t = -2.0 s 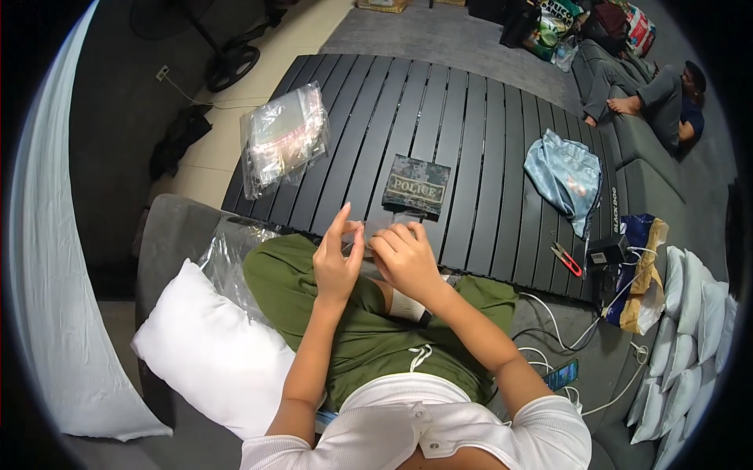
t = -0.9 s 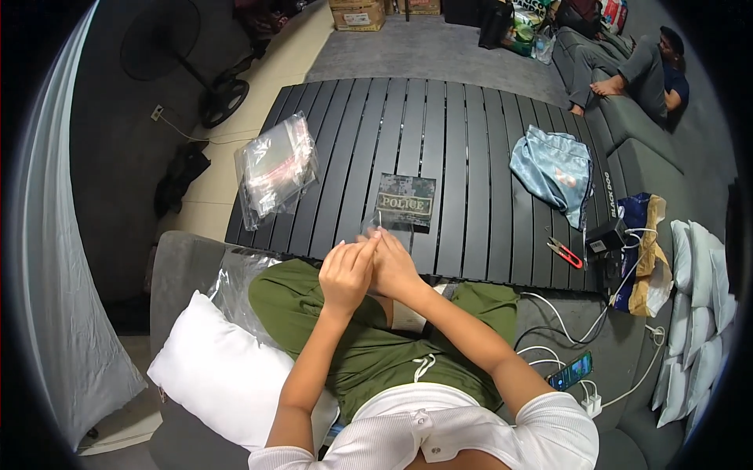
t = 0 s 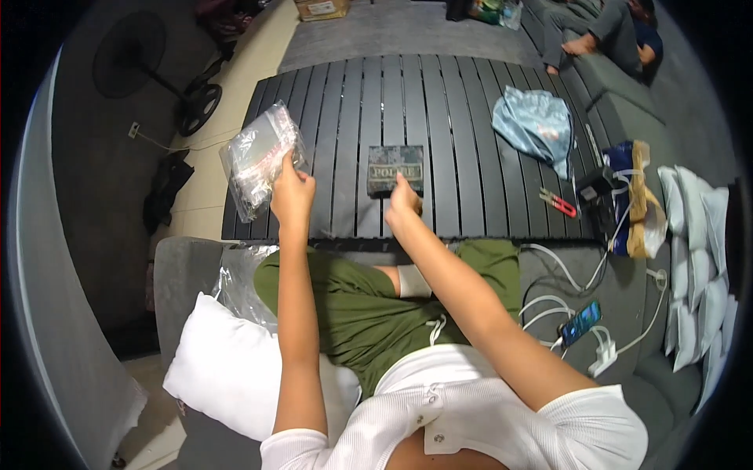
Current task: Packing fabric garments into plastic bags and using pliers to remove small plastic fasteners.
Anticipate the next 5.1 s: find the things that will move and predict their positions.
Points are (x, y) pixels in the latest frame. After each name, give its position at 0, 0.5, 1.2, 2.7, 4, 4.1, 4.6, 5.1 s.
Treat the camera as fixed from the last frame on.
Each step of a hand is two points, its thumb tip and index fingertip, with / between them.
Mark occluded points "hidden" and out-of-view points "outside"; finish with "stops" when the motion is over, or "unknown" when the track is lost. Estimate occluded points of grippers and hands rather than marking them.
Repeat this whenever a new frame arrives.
folded camouflage POLICE garment: (395, 169) (376, 172) (461, 223) (485, 243) (461, 228) (460, 228) (441, 212) (424, 222)
clear plastic bag: (344, 211) (317, 213) (380, 122) (454, 196) (446, 212) (442, 211) (436, 210) (420, 217)
left hand: (309, 174)/(294, 148) (296, 218)/(283, 197) (351, 129)/(352, 110) (452, 234)/(464, 218) (453, 252)/(467, 227) (454, 252)/(465, 228) (459, 266)/(466, 241) (403, 224)/(402, 212)
right hand: (403, 173)/(413, 193) (388, 184)/(399, 201) (489, 221)/(467, 210) (507, 244)/(489, 235) (482, 235)/(473, 222) (476, 238)/(468, 226) (462, 225)/(452, 224) (432, 261)/(430, 234)

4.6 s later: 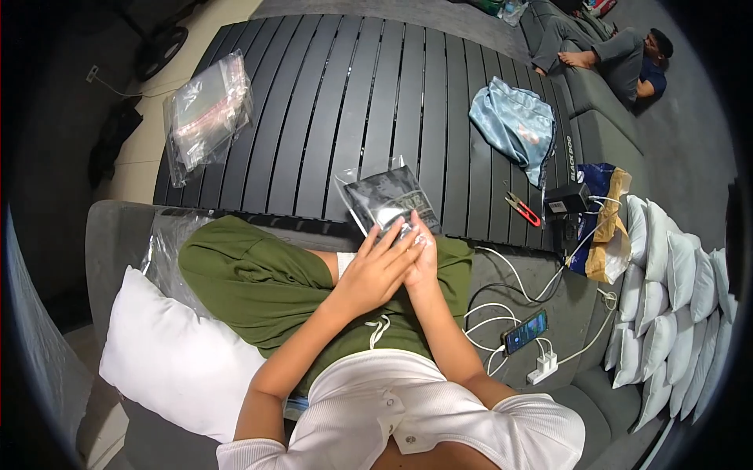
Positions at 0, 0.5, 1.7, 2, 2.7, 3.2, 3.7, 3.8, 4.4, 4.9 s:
folded camouflage POLICE garment: (392, 202) (372, 213) (353, 232) (357, 231) (356, 213) (364, 206) (372, 202) stops
clear plastic bag: (386, 197) (367, 204) (353, 236) (355, 228) (356, 210) (364, 202) (373, 190) stops
left hand: (404, 266)/(416, 239) (345, 211)/(347, 196) (305, 225)/(337, 212) (293, 205)/(307, 189) (345, 210)/(328, 212) (341, 182)/(343, 188) (367, 174)/(364, 162) (369, 171)/(364, 163) (363, 163)/(359, 159) (370, 193)/(366, 168)
right hand: (412, 217)/(401, 214) (375, 255)/(375, 224) (410, 243)/(416, 211) (393, 205)/(388, 203) (411, 151)/(396, 147) (399, 171)/(385, 174) (387, 174)/(387, 163) (379, 172)/(383, 163) (383, 163)/(388, 160) (377, 199)/(380, 170)

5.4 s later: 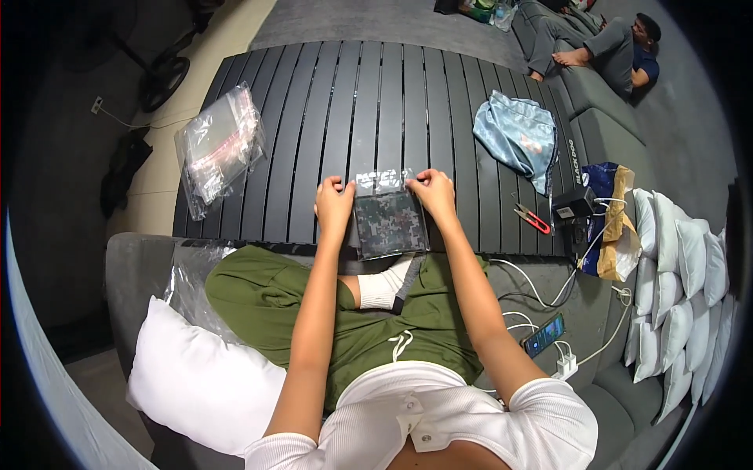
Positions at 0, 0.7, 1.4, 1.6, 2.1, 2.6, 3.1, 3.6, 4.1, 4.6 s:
folded camouflage POLICE garment: (389, 224) (391, 222) (390, 222) (390, 223) (391, 224) (390, 226) (389, 225) (380, 220) (381, 220) (390, 197)
clear plastic bag: (387, 215) (389, 215) (390, 218) (390, 219) (391, 221) (390, 223) (389, 223) (380, 218) (381, 218) (390, 195)
left hand: (353, 182)/(337, 178) (355, 181)/(356, 182) (351, 185)/(352, 184) (349, 190)/(349, 188) (351, 202)/(350, 201) (350, 212)/(351, 209) (347, 214)/(350, 211) (343, 193)/(341, 179) (350, 210)/(346, 192) (349, 206)/(351, 201)
right hand: (414, 179)/(425, 175) (416, 173)/(415, 174) (420, 179)/(419, 178) (421, 184)/(420, 182) (429, 195)/(424, 192) (428, 205)/(425, 200) (438, 210)/(423, 202) (396, 206)/(393, 180) (400, 202)/(399, 181) (430, 194)/(429, 188)

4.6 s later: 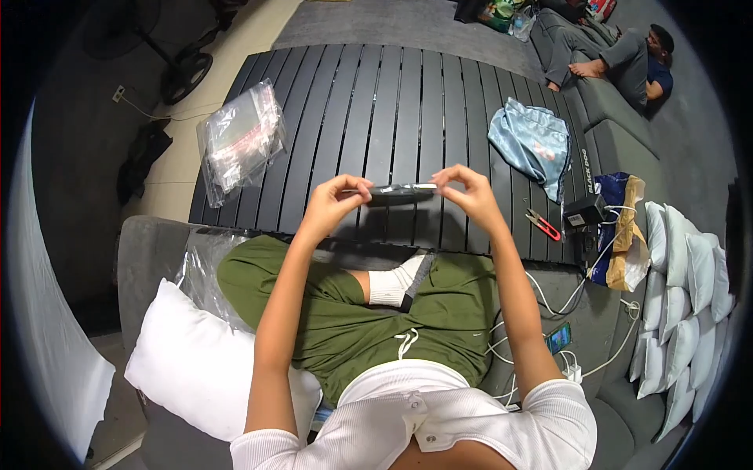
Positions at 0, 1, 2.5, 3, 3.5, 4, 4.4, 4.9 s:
folded camouflage POLICE garment: (401, 194) (395, 202) (353, 264) hidden hidden hidden hidden hidden
clear plastic bag: (401, 192) (395, 199) (353, 263) hidden hidden hidden hidden hidden
left hand: (361, 201)/(363, 196) (388, 202)/(384, 180) (342, 299)/(350, 281) (356, 304)/(352, 279) (302, 224)/(302, 218) (283, 190)/(281, 173) (423, 204)/(431, 189) (369, 222)/(369, 203)
right hand: (440, 192)/(439, 187) (397, 208)/(398, 185) (364, 304)/(354, 289) (362, 308)/(354, 283) (341, 264)/(331, 257) (371, 165)/(367, 153) (530, 154)/(554, 151) (555, 157)/(562, 165)

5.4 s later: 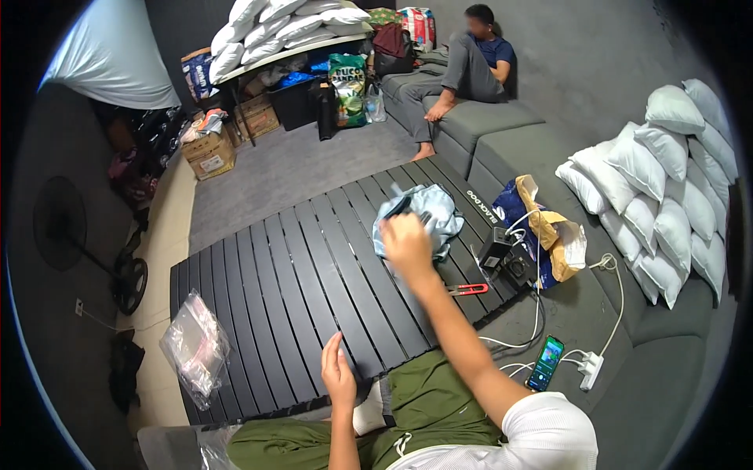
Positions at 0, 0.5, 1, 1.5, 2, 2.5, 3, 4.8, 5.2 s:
light blue sleeve with dark cuffs: (421, 219) (391, 327) (379, 343) (358, 335) (330, 342) (316, 362) (318, 364) (327, 360) (342, 372)
red-handled snips: (467, 289) (467, 289) (467, 289) hidden hidden hidden (407, 362) (354, 404) (349, 407)
left hand: (340, 350)/(338, 335) (319, 385)/(322, 383) (329, 390)/(320, 390) (273, 380)/(275, 380) (302, 412)/(298, 403) (302, 414)/(308, 406) (310, 413)/(315, 406) (322, 414)/(321, 405) (327, 418)/(320, 404)
right hand: (385, 229)/(392, 234) (347, 407)/(342, 398) (410, 254)/(420, 245) (415, 227)/(416, 227) (463, 283)/(466, 271) (475, 294)/(482, 291) (390, 349)/(393, 336) (343, 414)/(365, 406) (339, 420)/(360, 409)

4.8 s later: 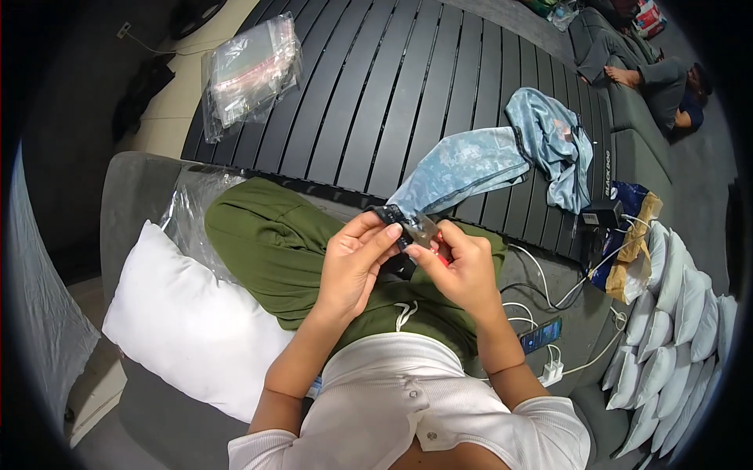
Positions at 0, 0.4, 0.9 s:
light blue sleeve with dark cuffs: (459, 168) (465, 195) (470, 213)

